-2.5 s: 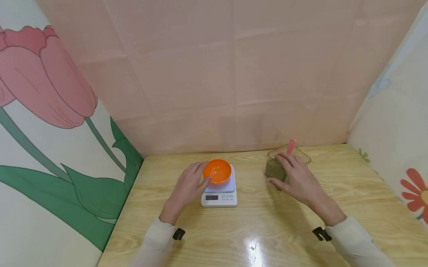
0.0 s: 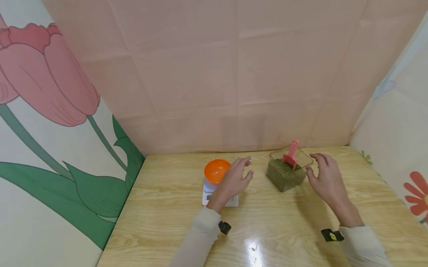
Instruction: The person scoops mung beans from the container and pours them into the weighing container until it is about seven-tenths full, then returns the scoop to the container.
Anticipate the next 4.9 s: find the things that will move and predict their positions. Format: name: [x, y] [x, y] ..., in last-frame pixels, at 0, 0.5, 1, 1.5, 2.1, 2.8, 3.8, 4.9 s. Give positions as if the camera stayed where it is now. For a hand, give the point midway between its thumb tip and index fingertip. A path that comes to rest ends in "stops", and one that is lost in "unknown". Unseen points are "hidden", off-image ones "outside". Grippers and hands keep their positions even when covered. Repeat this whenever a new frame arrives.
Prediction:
clear container of mung beans: [288, 171] [288, 171] [288, 171] [288, 171] [288, 171] [286, 172] [277, 175] [271, 177]
left hand: [260, 164] [266, 165] [272, 166] [276, 169] [281, 168] [281, 170] [274, 172] [267, 174]
right hand: [319, 161] [320, 164] [318, 165] [314, 166] [311, 166] [308, 169] [299, 175] [292, 178]

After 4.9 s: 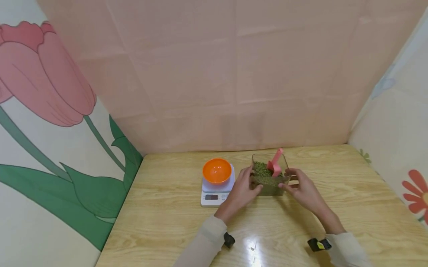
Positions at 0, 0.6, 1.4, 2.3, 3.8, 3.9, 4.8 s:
left hand: [266, 173] [262, 174] [259, 177] [258, 178] [241, 185] [239, 185] [225, 186]
right hand: [291, 178] [287, 179] [284, 181] [285, 181] [286, 167] [284, 166] [278, 161]

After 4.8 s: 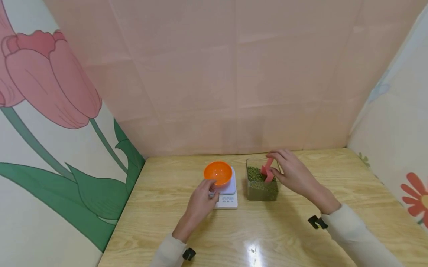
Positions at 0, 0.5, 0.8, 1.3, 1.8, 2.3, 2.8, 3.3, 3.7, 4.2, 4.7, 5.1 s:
left hand: [226, 187] [219, 189] [214, 192] [214, 196] [218, 198] [218, 201] stops
right hand: [277, 163] [273, 161] [270, 163] [271, 164] [274, 166] [276, 169] [280, 171] [283, 173] [285, 170] [287, 164] stops

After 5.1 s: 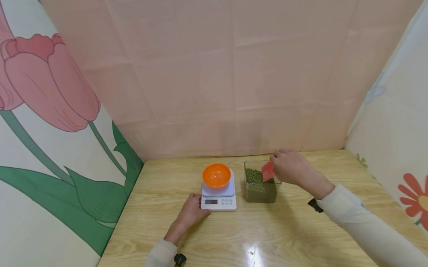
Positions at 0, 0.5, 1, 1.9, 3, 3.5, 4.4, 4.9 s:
right hand: [284, 166] [283, 169] [283, 171] [280, 172] [278, 172] stops

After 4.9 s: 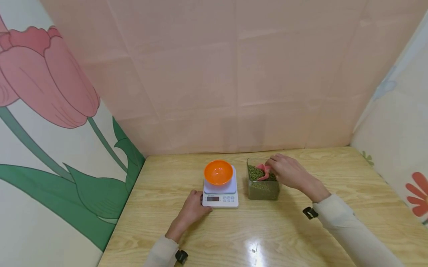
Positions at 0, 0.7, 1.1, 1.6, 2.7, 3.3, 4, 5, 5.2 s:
pink plastic scoop: [264, 171] [264, 171] [264, 170] [264, 170] [265, 166] [267, 165] [263, 162] [248, 161] [246, 161]
right hand: [278, 169] [279, 168] [279, 167] [280, 168] [284, 164] [286, 164] [283, 161] [267, 160] [265, 160]

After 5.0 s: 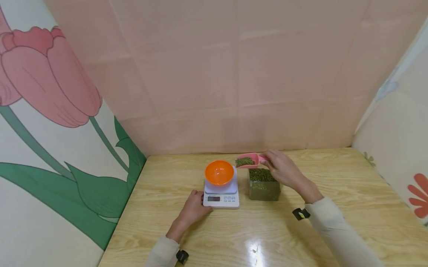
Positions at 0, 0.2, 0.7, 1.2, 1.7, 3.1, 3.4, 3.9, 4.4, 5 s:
pink plastic scoop: [249, 161] [247, 161] [242, 162] [239, 163] stops
right hand: [268, 160] [266, 160] [260, 161] [257, 161] stops

